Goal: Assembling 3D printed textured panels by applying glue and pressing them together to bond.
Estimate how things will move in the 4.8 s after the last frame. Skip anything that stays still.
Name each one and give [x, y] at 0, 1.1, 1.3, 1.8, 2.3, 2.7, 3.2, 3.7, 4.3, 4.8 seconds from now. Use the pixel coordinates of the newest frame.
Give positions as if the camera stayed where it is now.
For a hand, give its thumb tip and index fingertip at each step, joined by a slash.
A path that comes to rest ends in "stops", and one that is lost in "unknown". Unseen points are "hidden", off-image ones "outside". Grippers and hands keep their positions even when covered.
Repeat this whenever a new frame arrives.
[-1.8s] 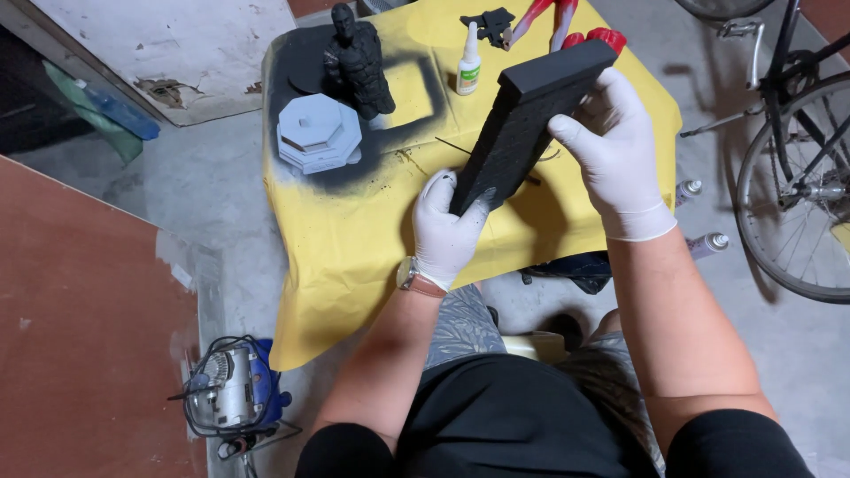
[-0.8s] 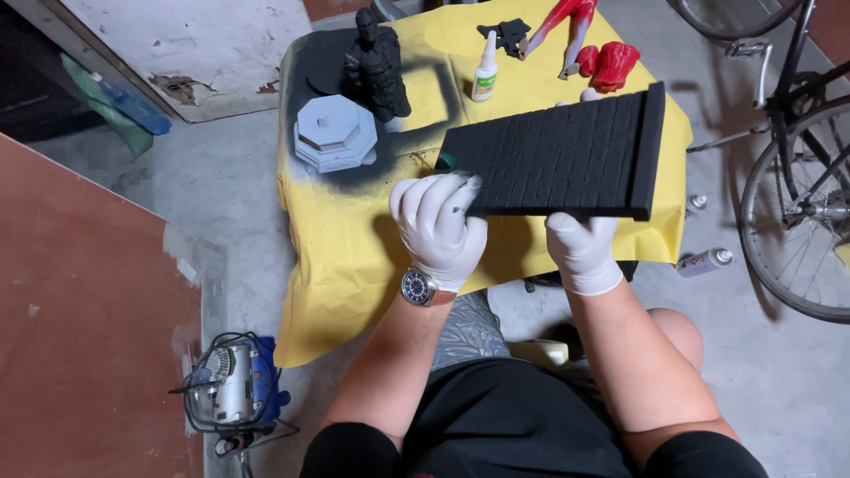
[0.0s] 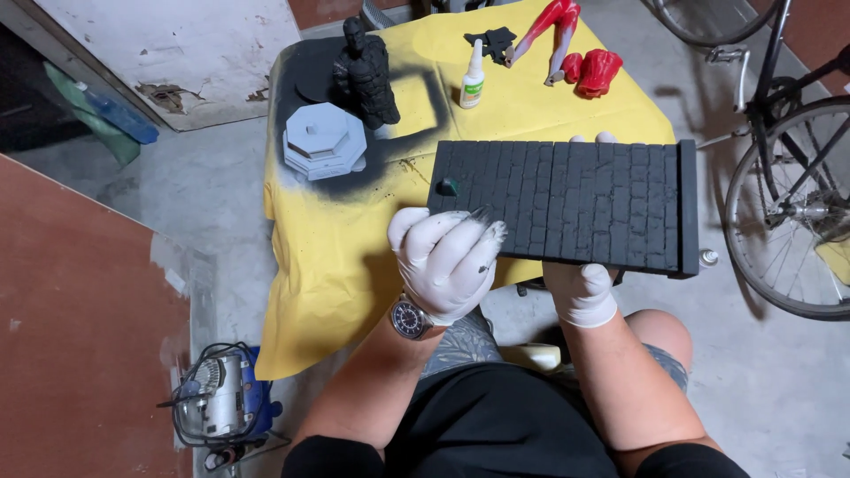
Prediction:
black brick-textured panel: [560, 203] [573, 205] [572, 203] [570, 194] [569, 194] [567, 194] [540, 161] [474, 153] [450, 157] [451, 161]
left hand: [482, 239]/[502, 233] [506, 237]/[516, 239] [508, 231]/[517, 236] [488, 223]/[510, 218] [483, 227]/[503, 212] [481, 230]/[504, 212] [468, 216]/[474, 193] [477, 222]/[448, 196] [459, 225]/[429, 141] [448, 205]/[435, 180]
right hand: [603, 228]/[597, 212] [606, 247]/[615, 229] [607, 248]/[619, 229] [581, 230]/[605, 196] [579, 235]/[615, 195] [577, 234]/[614, 196] [525, 207]/[560, 148] [453, 197]/[484, 85] [464, 206]/[430, 117] [467, 165]/[466, 127]

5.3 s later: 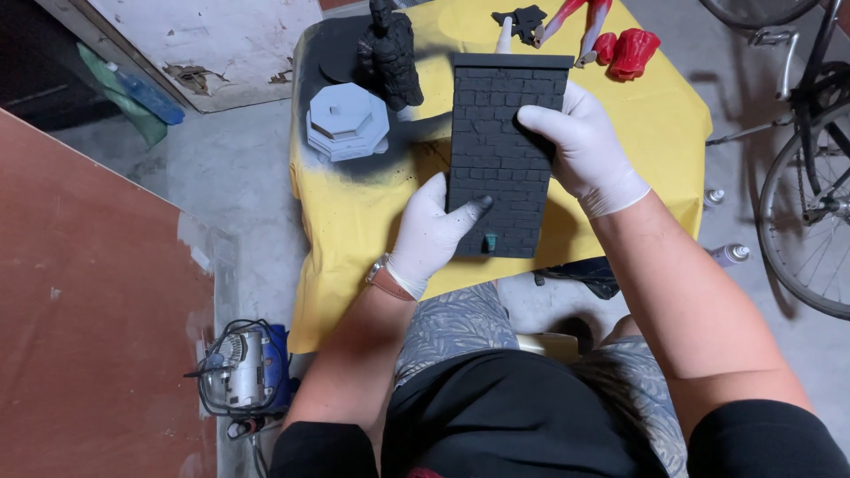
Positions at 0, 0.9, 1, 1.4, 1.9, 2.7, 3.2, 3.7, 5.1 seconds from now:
black brick-textured panel: [503, 157] [504, 163] [504, 163] [487, 139] [476, 141] stops
left hand: [487, 196]/[481, 173] [490, 202]/[479, 188] [490, 203]/[480, 188] [471, 183]/[462, 164] [469, 176]/[448, 132] [458, 145]/[449, 121] stops
right hand: [521, 114]/[512, 92] [523, 124]/[518, 103] [522, 124]/[517, 104] [507, 129]/[501, 96] [486, 144]/[486, 108] [510, 149]/[508, 128] stops

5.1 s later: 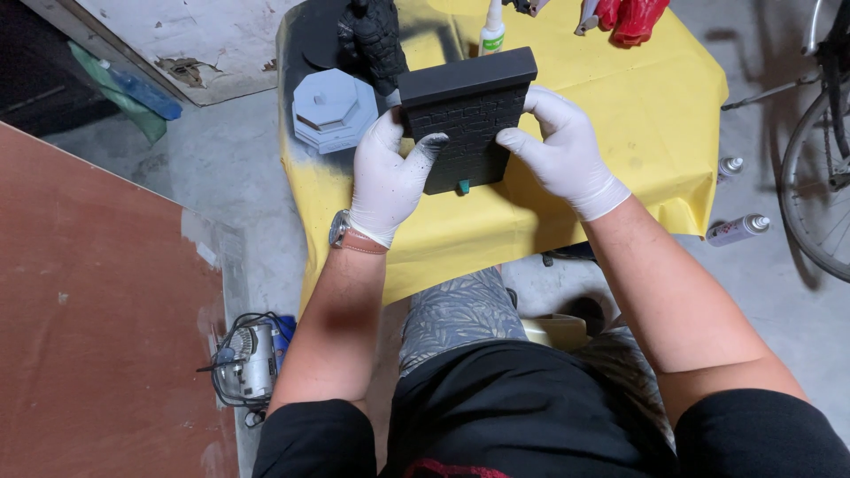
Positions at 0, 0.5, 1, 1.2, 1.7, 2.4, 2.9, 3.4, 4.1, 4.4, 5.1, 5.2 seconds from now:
black brick-textured panel: [464, 125] [463, 124] [462, 124] [462, 123] [461, 124] [461, 123] [446, 129] [459, 154] [463, 162] [464, 162] [457, 163] [454, 159]
left hand: [442, 130]/[435, 99] [441, 130]/[435, 100] [442, 131]/[435, 102] [441, 130]/[435, 103] [444, 127]/[434, 107] [442, 124]/[436, 101] [419, 107]/[406, 76] [425, 144]/[403, 112] [432, 146]/[407, 118] [432, 149]/[408, 119] [420, 148]/[411, 128] [412, 147]/[406, 129]
right hand: [500, 131]/[498, 112] [500, 131]/[498, 111] [500, 132]/[497, 112] [500, 130]/[497, 111] [495, 130]/[495, 108] [481, 180]/[500, 104] [508, 176]/[517, 129] [527, 182]/[534, 147] [531, 185]/[537, 154] [531, 185]/[537, 155] [516, 185]/[518, 162] [515, 183]/[520, 160]

